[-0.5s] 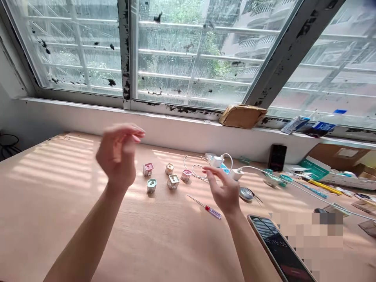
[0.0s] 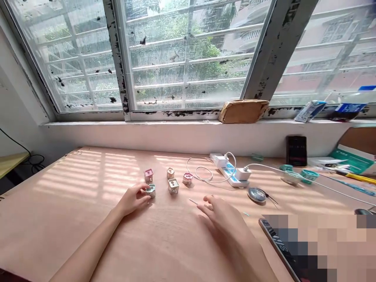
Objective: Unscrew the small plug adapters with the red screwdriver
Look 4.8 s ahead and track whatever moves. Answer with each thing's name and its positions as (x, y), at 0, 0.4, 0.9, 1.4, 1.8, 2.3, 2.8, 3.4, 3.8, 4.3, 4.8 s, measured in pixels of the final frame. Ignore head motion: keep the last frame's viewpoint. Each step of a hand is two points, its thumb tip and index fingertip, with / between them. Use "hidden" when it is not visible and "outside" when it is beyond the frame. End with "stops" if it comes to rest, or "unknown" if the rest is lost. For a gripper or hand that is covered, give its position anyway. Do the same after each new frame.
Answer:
red-handled screwdriver: (194, 202) (214, 206) (206, 207) (183, 201) (180, 198) (187, 200) (180, 207) (180, 202) (208, 201) (211, 200) (198, 199)
green-topped sharpener: (151, 190) (149, 189) (151, 191) (154, 190) (159, 187) stops
cream-topped square sharpener: (173, 186) (173, 186) (173, 186) (173, 186) (173, 186) (173, 186) (173, 186) (173, 186) (173, 186) (167, 181) (152, 176)
pink square sharpener lid: (149, 173) (149, 173) (149, 173) (149, 173) (149, 173) (149, 173) (146, 184) (160, 211) (189, 206) (187, 196) (161, 195)
clear plastic sharpener container: (149, 179) (149, 179) (149, 179) (149, 179) (149, 179) (149, 179) (146, 190) (160, 218) (189, 214) (188, 202) (161, 200)
left hand: (149, 196)/(151, 189) (148, 192)/(148, 187) (150, 194)/(148, 184) (151, 197)/(149, 191) (152, 200)/(156, 190) (146, 180)/(142, 168) (147, 190)/(146, 179) (159, 220)/(164, 208) (190, 214)/(191, 202) (188, 204)/(186, 194) (161, 202)/(163, 192)
right hand: (202, 203)/(204, 205) (218, 216)/(219, 219) (211, 212)/(210, 216) (188, 202)/(187, 204) (189, 201)/(188, 204) (194, 201)/(192, 203) (186, 206)/(182, 207) (191, 202)/(186, 203) (219, 202)/(212, 201) (221, 201)/(214, 200) (207, 200)/(202, 200)

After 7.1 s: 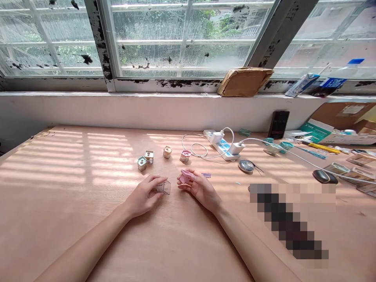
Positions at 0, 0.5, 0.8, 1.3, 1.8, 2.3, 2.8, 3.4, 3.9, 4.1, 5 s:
pink square sharpener lid: (185, 178) (184, 182) (184, 184) (182, 183) (182, 183) (181, 178) (177, 180) (164, 192) (165, 202) (164, 199) (171, 187)
clear plastic sharpener container: (164, 187) (163, 187) (164, 188) (167, 186) (158, 174) (157, 176) (153, 176) (151, 172) stops
left hand: (161, 193)/(168, 180) (162, 193)/(166, 183) (161, 193)/(169, 184) (161, 187)/(166, 178) (156, 181)/(155, 167) (154, 182)/(155, 168) (154, 182)/(154, 178) (156, 193)/(164, 186) (158, 191)/(165, 184) (158, 191)/(165, 184) (156, 185)/(162, 181)
right hand: (190, 174)/(183, 173) (180, 186)/(179, 178) (182, 187)/(178, 177) (182, 187)/(178, 175) (183, 186)/(178, 178) (185, 184)/(180, 169) (182, 185)/(176, 171) (171, 196)/(162, 186) (170, 205)/(158, 193) (169, 203)/(158, 191) (178, 192)/(168, 182)

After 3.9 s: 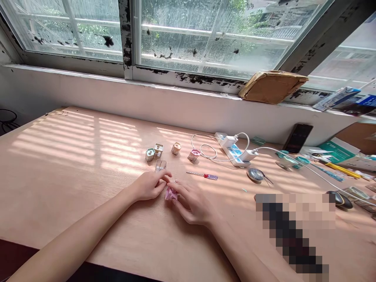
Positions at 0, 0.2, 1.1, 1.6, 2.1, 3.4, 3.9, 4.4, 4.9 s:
pink square sharpener lid: (171, 194) (170, 192) (180, 181) (177, 181) (168, 170) (169, 175) (171, 177) (173, 180) (175, 182)
small clear blade holder: (177, 184) (177, 184) (177, 184) (177, 184) (177, 184) (179, 180) (183, 176) (181, 180) (183, 183)
left hand: (164, 183)/(172, 178) (164, 183)/(172, 178) (164, 177)/(170, 174) (174, 188)/(178, 172) (165, 176)/(169, 164) (164, 179)/(171, 169) (168, 181)/(174, 170) (172, 185)/(177, 171) (172, 187)/(181, 175)
right hand: (176, 198)/(165, 185) (175, 196)/(166, 183) (185, 187)/(179, 176) (181, 186)/(178, 175) (201, 171)/(196, 165) (181, 183)/(178, 176) (185, 178)/(180, 173) (183, 181)/(177, 175) (182, 185)/(177, 175)

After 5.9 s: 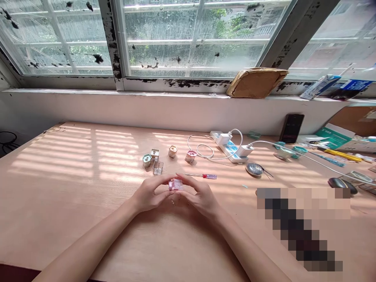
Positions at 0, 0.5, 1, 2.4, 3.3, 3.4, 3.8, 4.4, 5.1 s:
red-handled screwdriver: (203, 175) (203, 175) (203, 175) (203, 175) (201, 175) (202, 176) (198, 172) (182, 189) (182, 188)
pink square sharpener lid: (173, 185) (169, 179) (172, 181) (170, 185) (165, 179) (163, 177) (161, 176) (164, 178) (167, 183)
small clear blade holder: (177, 185) (171, 178) (173, 181) (172, 184) (166, 178) (164, 177) (162, 176) (165, 177) (167, 183)
left hand: (171, 190)/(176, 177) (167, 184)/(168, 172) (169, 188)/(171, 175) (169, 188)/(170, 180) (164, 183)/(164, 175) (163, 182)/(162, 174) (161, 181)/(162, 173) (163, 184)/(165, 175) (166, 189)/(168, 180)
right hand: (178, 189)/(174, 175) (180, 188)/(175, 174) (178, 188)/(173, 176) (181, 186)/(171, 181) (205, 176)/(202, 165) (210, 176)/(208, 170) (204, 173)/(205, 173) (188, 182)/(187, 182) (188, 181)/(189, 181)

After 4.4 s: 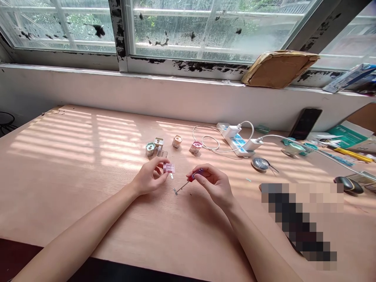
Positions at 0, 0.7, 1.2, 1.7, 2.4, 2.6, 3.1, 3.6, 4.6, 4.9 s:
pink square sharpener lid: (169, 168) (171, 173) (177, 185) (176, 184) (172, 173) (173, 173) (173, 174) (172, 174) (176, 184) (176, 185)
small clear blade holder: (170, 168) (173, 173) (179, 185) (178, 184) (174, 173) (174, 174) (175, 175) (173, 174) (178, 184) (177, 185)
left hand: (167, 174)/(170, 165) (170, 179)/(173, 170) (175, 189)/(180, 180) (175, 187)/(178, 178) (171, 178)/(174, 168) (172, 179)/(175, 169) (172, 179)/(175, 170) (171, 178)/(175, 169) (174, 187)/(179, 179) (174, 187)/(178, 179)
right hand: (194, 174)/(193, 173) (195, 172)/(195, 172) (195, 171)/(196, 172) (196, 172)/(196, 172) (200, 170)/(199, 169) (197, 173)/(197, 171) (200, 169)/(200, 168) (198, 171)/(198, 170) (194, 175)/(193, 174) (196, 173)/(195, 173)

